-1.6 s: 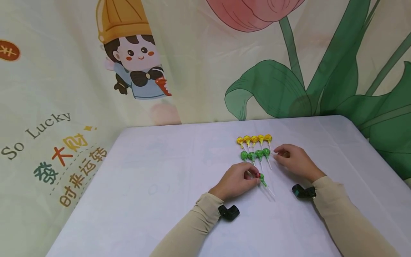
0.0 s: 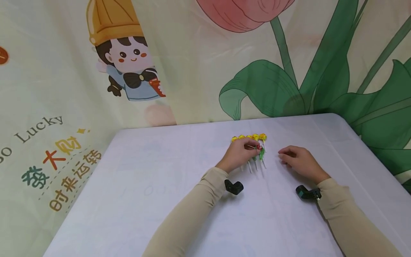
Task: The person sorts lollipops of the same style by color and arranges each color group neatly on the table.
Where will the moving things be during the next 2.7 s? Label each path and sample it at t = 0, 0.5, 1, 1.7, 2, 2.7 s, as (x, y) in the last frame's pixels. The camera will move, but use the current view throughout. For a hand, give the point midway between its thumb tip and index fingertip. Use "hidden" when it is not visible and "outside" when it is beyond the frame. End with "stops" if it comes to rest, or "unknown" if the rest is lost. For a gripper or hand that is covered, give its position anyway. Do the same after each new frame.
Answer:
left hand: (248, 148) (252, 143) (256, 141) (258, 144) (258, 145) (260, 147)

